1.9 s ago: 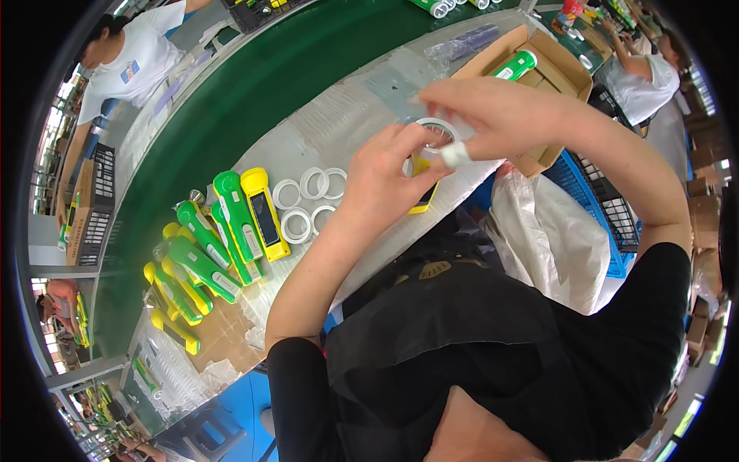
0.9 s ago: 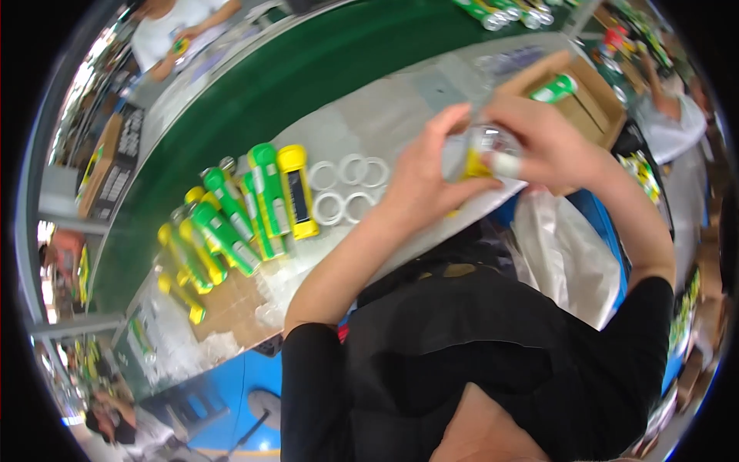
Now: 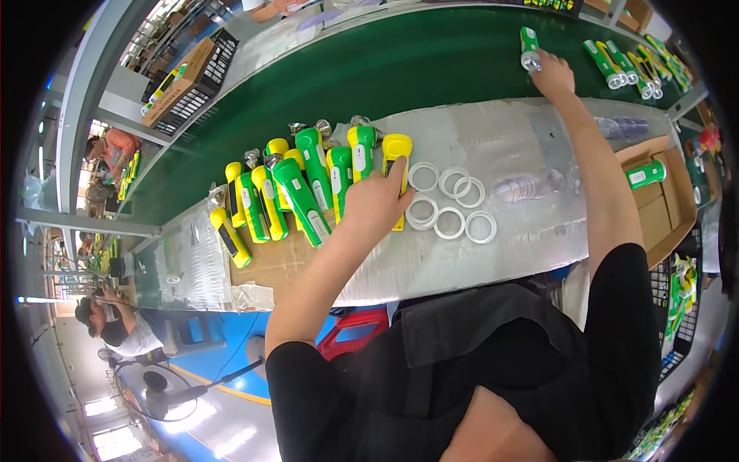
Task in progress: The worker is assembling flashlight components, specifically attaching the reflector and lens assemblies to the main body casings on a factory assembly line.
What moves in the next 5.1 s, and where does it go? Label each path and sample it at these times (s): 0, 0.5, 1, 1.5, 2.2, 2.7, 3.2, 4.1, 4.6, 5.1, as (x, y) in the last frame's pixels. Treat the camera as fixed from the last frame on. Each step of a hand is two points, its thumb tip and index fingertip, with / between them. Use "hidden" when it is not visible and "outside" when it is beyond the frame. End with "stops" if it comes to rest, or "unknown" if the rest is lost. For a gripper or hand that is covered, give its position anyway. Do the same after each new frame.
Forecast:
green and yellow flashlight: (529, 49) (612, 105) stops
green and yellow flashlight: (396, 171) (482, 202) (526, 282) (545, 265) (518, 282) (530, 223) (520, 227) (550, 238) stops
white plastic ring: (531, 62) (613, 119) stops
white plastic ring: (421, 211) (421, 211) (421, 211) (421, 211) (421, 211) (428, 197) (526, 205) (572, 213) (571, 207) (573, 212)
clear round lens: hidden hidden hidden hidden (522, 246) (533, 194) (524, 198) (569, 209) stops
left hand: (410, 191)/(400, 165) (442, 178)/(421, 151) (534, 284)/(544, 234) (500, 207)/(503, 175) (514, 254)/(530, 230) (433, 219)/(423, 204) (521, 240)/(528, 209) (561, 238)/(569, 212) (557, 233)/(568, 211) (559, 233)/(573, 218)
right hand: (535, 63)/(538, 47) (479, 175)/(465, 155) (505, 265)/(497, 234) (557, 234)/(536, 212) (516, 249)/(502, 226) (539, 211)/(523, 170) (519, 217)/(514, 175) (576, 230)/(571, 197) (563, 213)/(579, 184) (569, 222)/(580, 185)

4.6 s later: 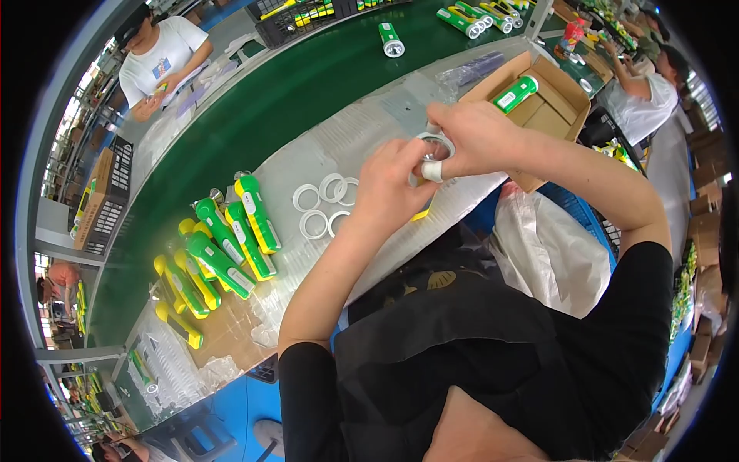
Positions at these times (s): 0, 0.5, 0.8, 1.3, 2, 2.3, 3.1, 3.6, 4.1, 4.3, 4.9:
clear round lens: (434, 150) (435, 151) hidden hidden hidden hidden (432, 147) (435, 148) (435, 147) (441, 152) (440, 165)
right hand: (433, 161)/(436, 129) (439, 164)/(434, 128) (440, 156)/(446, 125) (434, 164)/(447, 131) (431, 158)/(441, 128) (432, 155)/(442, 122) (437, 166)/(435, 124) (432, 161)/(436, 131) (436, 159)/(432, 132) (452, 168)/(443, 144) (474, 166)/(442, 157)

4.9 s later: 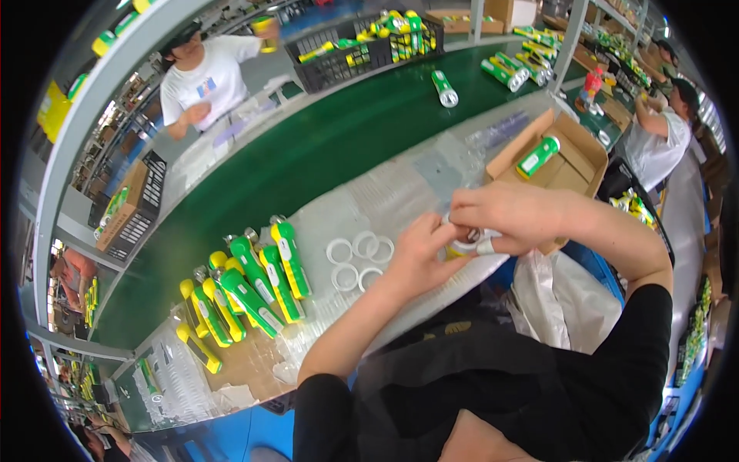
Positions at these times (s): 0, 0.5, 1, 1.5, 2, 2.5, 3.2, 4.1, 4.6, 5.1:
green and yellow flashlight: (457, 251) (459, 253) (462, 251) (458, 252) (456, 253) (446, 249) (420, 245) (370, 196) (406, 107) (428, 111)
green and yellow flashlight: (290, 260) (290, 260) (290, 260) (290, 260) (290, 260) (290, 260) (290, 260) (290, 260) (288, 240) (415, 258)
white plastic ring: (466, 234) (470, 237) (474, 232) (472, 230) (468, 232) (468, 224) (431, 214) (391, 168) (410, 122) (432, 123)
clear round lens: (466, 234) (470, 236) (473, 231) (473, 227) (470, 225) (472, 212) (432, 204) (407, 164) (421, 142) (432, 123)
left hand: (464, 256)/(464, 233) (469, 257)/(468, 234) (476, 255)/(473, 231) (467, 253)/(469, 231) (473, 245)/(469, 228) (469, 256)/(439, 196) (451, 252)/(435, 224) (377, 231)/(342, 191) (306, 259)/(299, 234) (370, 257)/(364, 242)
right hand: (496, 237)/(469, 229) (499, 237)/(472, 227) (506, 227)/(476, 219) (489, 234)/(479, 216) (480, 232)/(473, 204) (474, 235)/(468, 203) (475, 182)/(441, 181) (414, 193)/(392, 152) (413, 121)/(405, 104) (407, 244)/(389, 227)

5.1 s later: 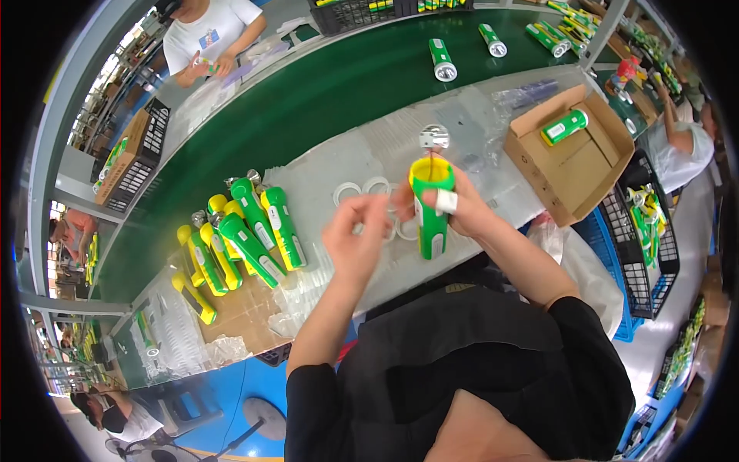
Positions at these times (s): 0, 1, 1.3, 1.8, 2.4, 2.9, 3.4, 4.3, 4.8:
green and yellow flashlight: (433, 208) (480, 243) (481, 244) (472, 254) (461, 236) (461, 200) (469, 201) (481, 211) (482, 209)
white plastic ring: (376, 189) (376, 189) (376, 189) (376, 189) (376, 189) (419, 155) (451, 170) (490, 179) (496, 177)
clear round lens: hidden hidden hidden (461, 222) (457, 206) (458, 173) (457, 173) (490, 179) (496, 177)
left hand: (383, 203)/(377, 186) (448, 189)/(434, 158) (432, 196)/(424, 164) (451, 228)/(465, 203) (440, 216)/(446, 184) (416, 171)/(405, 143) (456, 206)/(453, 172) (488, 209)/(490, 179) (496, 203)/(497, 178)
right hand: (427, 192)/(406, 172) (478, 209)/(457, 198) (478, 215)/(459, 202) (462, 227)/(444, 215) (461, 209)/(439, 192) (451, 183)/(441, 161) (469, 185)/(448, 142) (510, 197)/(497, 170) (507, 192)/(510, 168)

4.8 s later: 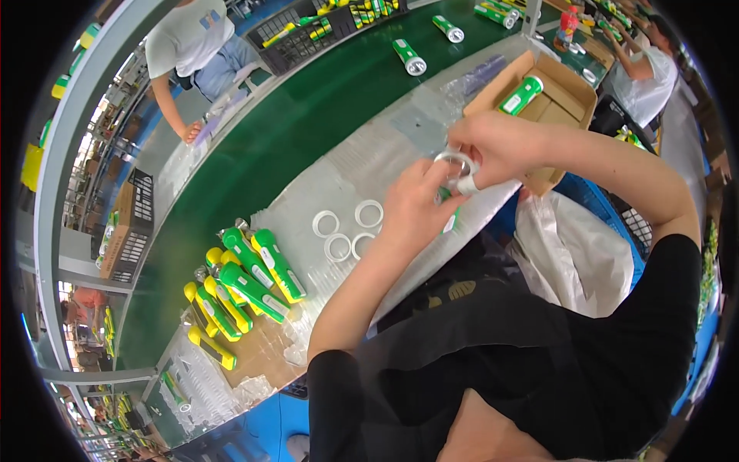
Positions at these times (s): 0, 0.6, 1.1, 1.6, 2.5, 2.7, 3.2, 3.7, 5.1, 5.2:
green and yellow flashlight: (449, 206) (440, 206) (424, 249) (385, 72) (378, 74) stops
green and yellow flashlight: (278, 266) (278, 266) (278, 266) (273, 250) (414, 252) (434, 250) (447, 238) (451, 234) (425, 247) (426, 248)
white plastic ring: (455, 171) (435, 171) (407, 231) (390, 84) (381, 84) stops
clear round lens: (455, 171) (436, 169) (415, 232) (391, 84) (381, 84) stops
left hand: (464, 196)/(456, 172) (450, 195)/(436, 171) (452, 246)/(424, 211) (302, 262)/(277, 241) (341, 190)/(379, 185) (383, 206)/(393, 193) (415, 200)/(402, 173) (410, 200)/(398, 173) (434, 234)/(427, 202) (435, 236)/(428, 204)
right hand: (470, 182)/(467, 159) (451, 194)/(448, 154) (440, 288)/(408, 251) (399, 63)/(370, 62) (405, 262)/(377, 241) (416, 249)/(395, 237) (433, 206)/(416, 202) (444, 203)/(419, 201) (420, 264)/(403, 228) (421, 266)/(404, 231)

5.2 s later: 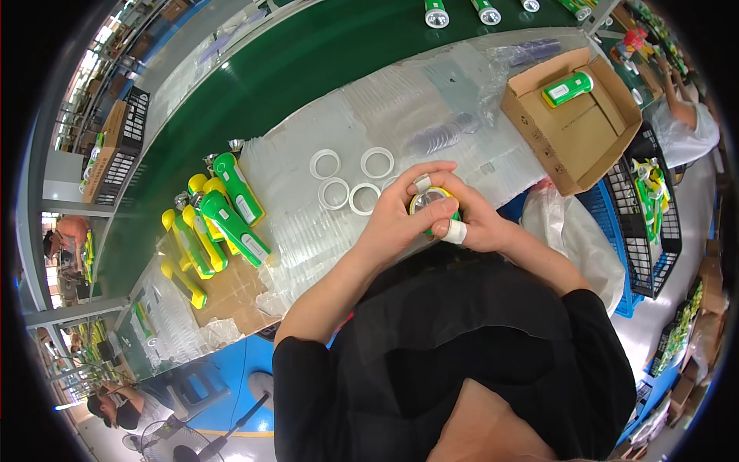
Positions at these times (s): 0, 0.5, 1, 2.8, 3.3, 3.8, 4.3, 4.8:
green and yellow flashlight: (438, 217) (449, 160) (453, 163) (474, 170) (471, 176) (460, 164) (446, 207) (393, 160)
white plastic ring: (376, 163) (379, 162) (436, 134) (495, 132) (493, 146) (470, 124) (437, 187) (367, 152)
clear round lens: (430, 204) (449, 138) (442, 137) (494, 132) (491, 142) (470, 124) (438, 183) (387, 153)
left hand: (452, 206)/(450, 167) (393, 170)/(375, 139) (435, 162)/(423, 138) (491, 167)/(483, 138) (487, 165)/(480, 137) (471, 156)/(460, 132) (471, 232)/(461, 151) (417, 156)/(382, 100)
right hand: (427, 235)/(415, 190) (443, 150)/(437, 118) (434, 151)/(437, 117) (499, 145)/(523, 122) (492, 172)/(502, 128) (468, 155)/(476, 97) (443, 271)/(417, 238) (418, 187)/(385, 141)

